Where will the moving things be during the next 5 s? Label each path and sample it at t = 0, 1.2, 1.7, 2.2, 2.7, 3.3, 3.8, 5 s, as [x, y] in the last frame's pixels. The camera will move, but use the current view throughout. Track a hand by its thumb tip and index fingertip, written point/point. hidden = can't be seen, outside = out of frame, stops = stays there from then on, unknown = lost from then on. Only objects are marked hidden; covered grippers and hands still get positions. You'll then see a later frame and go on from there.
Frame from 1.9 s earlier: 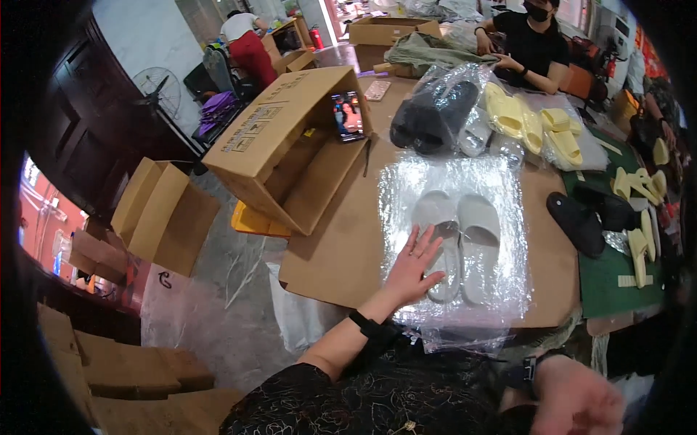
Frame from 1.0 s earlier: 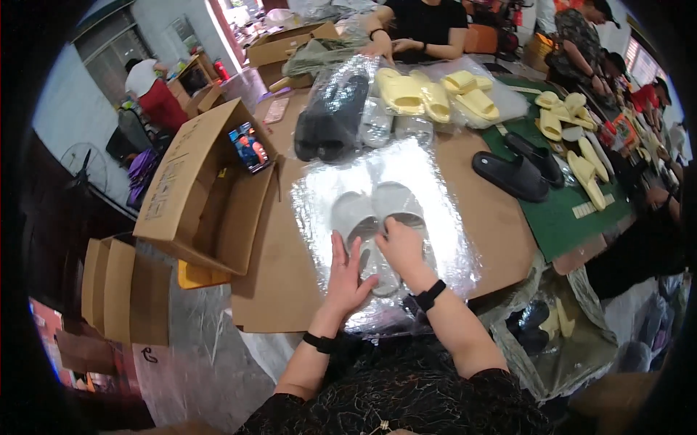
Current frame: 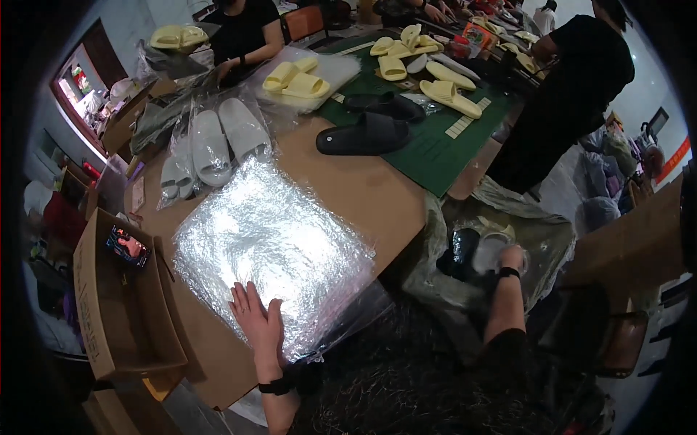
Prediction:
pair of grey slippers in clear bag: [497, 254] hidden hidden hidden hidden hidden [446, 272] [446, 272]
black slipper: [364, 137] [340, 124] [258, 272] [270, 243] [270, 243] [267, 245] [317, 236] [357, 262]
black slipper: [384, 107] [368, 112] [274, 231] [261, 224] [291, 207] [284, 209] [325, 202] [358, 229]
left hand: [275, 302]/[249, 284] [278, 297]/[251, 284] [279, 298]/[253, 282] [279, 298]/[251, 284] [279, 298]/[251, 284] [278, 298]/[250, 284] [299, 304]/[251, 280] [307, 305]/[294, 285]
right hand: [501, 251]/[504, 252] [374, 113]/[376, 117] [292, 159]/[291, 157] [247, 185]/[254, 171] [268, 172]/[277, 165] [272, 228]/[287, 218] [332, 212]/[336, 208] [379, 245]/[372, 238]

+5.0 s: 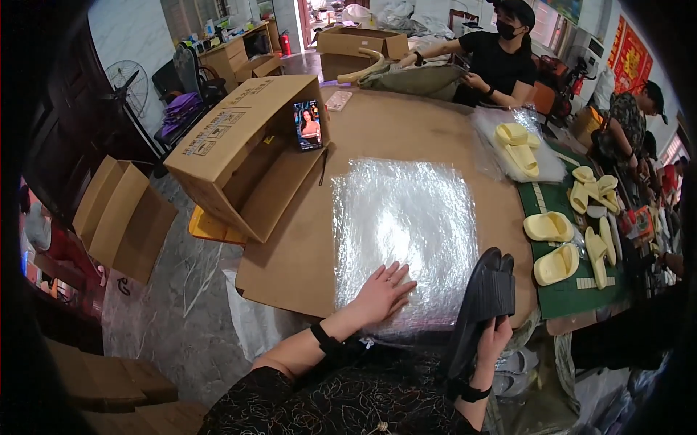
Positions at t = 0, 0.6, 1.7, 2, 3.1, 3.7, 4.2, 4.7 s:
black slipper: [475, 311] [483, 313] [421, 334] [413, 289] [402, 250] stops
black slipper: [501, 291] [510, 299] [461, 305] [457, 277] [440, 244] [441, 234] stops
clear plastic bag: [405, 245] [412, 246] [419, 240] [419, 246] stops
left hand: [407, 303]/[414, 281] [416, 300]/[410, 275] [413, 289]/[429, 269] [425, 311]/[450, 291] [395, 279]/[389, 241] [395, 279]/[389, 245] unknown
right hand: [494, 314]/[494, 306] [500, 319]/[500, 309] [440, 332]/[453, 334] [433, 301]/[442, 300] [475, 303]/[470, 301] [414, 248]/[435, 248] stops

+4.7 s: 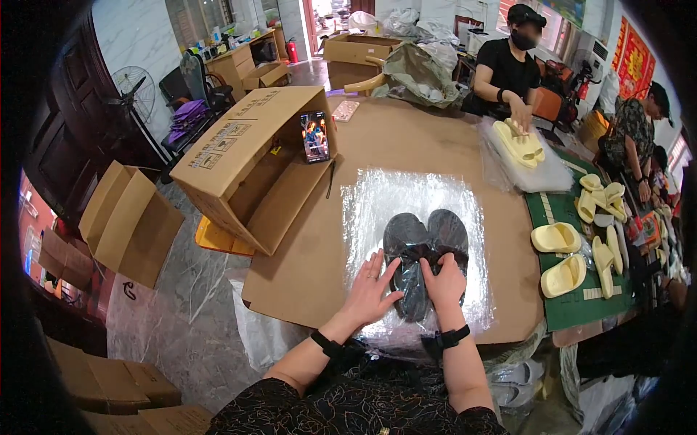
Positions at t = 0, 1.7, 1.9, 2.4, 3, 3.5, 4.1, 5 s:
black slipper: [407, 264] [530, 350] [509, 390] hidden hidden hidden hidden hidden
black slipper: [449, 248] [554, 353] [525, 396] hidden hidden hidden hidden hidden
clear plastic bag: [420, 261] [519, 364] [505, 397] hidden hidden hidden hidden hidden
pair of yellow slippers: [560, 257] [560, 257] [560, 257] [560, 257] [562, 255] [541, 266] [528, 267] [451, 280]
right hand: [424, 261]/[442, 263] [534, 358]/[531, 363] [528, 398]/[527, 406] [562, 339]/[567, 339] [536, 257]/[541, 241] [514, 299]/[519, 293] [527, 265]/[541, 259] [452, 285]/[465, 267]

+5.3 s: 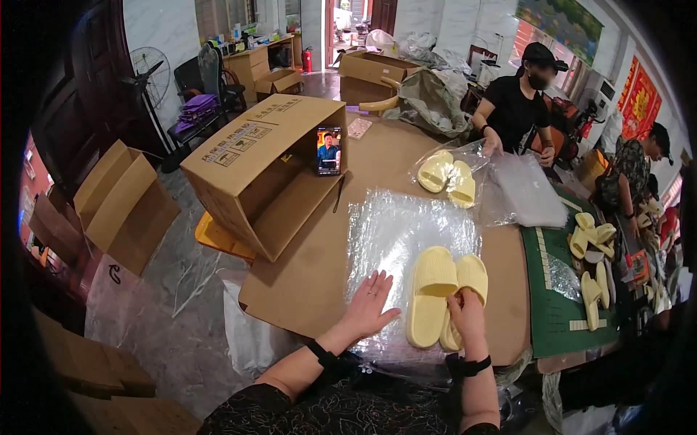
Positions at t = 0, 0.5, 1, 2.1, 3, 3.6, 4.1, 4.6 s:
pair of yellow slippers: [448, 295] [448, 293] [448, 294] hidden [450, 294] [450, 294] [484, 306] [496, 338]

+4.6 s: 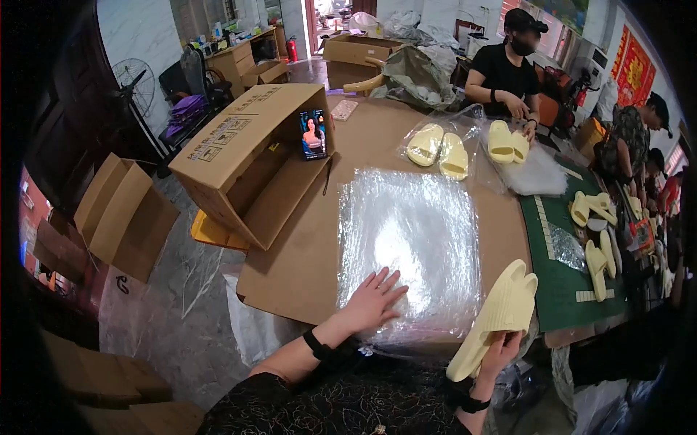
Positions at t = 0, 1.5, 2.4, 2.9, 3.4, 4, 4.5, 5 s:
pair of yellow slippers: [497, 313] [502, 323] [472, 323] [457, 313] [463, 324] [448, 330] [436, 268] [433, 262]
left hand: [398, 316]/[407, 287] [399, 314]/[406, 292] [394, 287]/[398, 275] [405, 313]/[403, 273] [394, 280]/[400, 269] [414, 306]/[431, 290] [424, 350]/[452, 338] [408, 314]/[416, 279]
right hand: [504, 328]/[510, 317] [502, 339]/[508, 331] [472, 340]/[481, 339] [457, 326]/[465, 330] [463, 348]/[474, 332] [445, 344]/[455, 341] [433, 278]/[443, 278] [428, 313]/[436, 295]

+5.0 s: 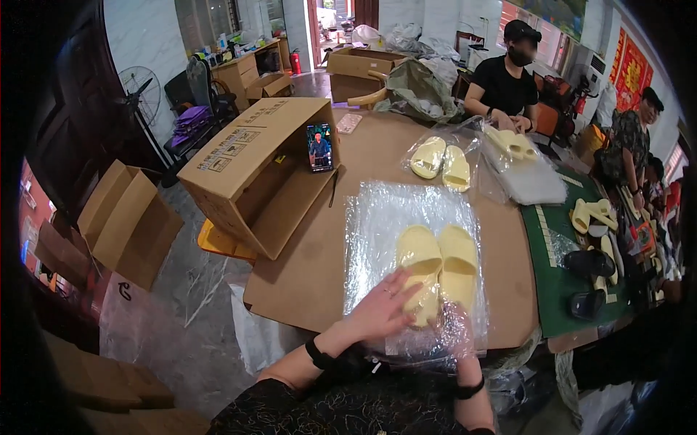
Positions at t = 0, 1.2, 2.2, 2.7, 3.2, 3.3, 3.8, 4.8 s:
pair of yellow slippers: [438, 270] [434, 264] [490, 311] [522, 403] [534, 395] stops
clear plastic bag: [423, 270] [424, 266] [490, 317] [518, 406] [534, 396] stops
black slipper: [587, 304] [587, 304] [587, 304] [587, 304] [587, 304] [587, 304] [601, 289] [494, 251]
left hand: [414, 321]/[421, 287] [398, 304]/[396, 270] [384, 301]/[377, 270] [385, 300]/[384, 270] [387, 302]/[381, 270] [388, 302]/[382, 269] [393, 304]/[386, 273] [401, 302]/[391, 272]
right hand: [432, 321]/[441, 303] [431, 268]/[448, 271] [480, 324]/[483, 329] [520, 411]/[518, 419] [564, 322]/[572, 324] [565, 304]/[580, 305] [587, 302]/[594, 299] [503, 299]/[510, 285]

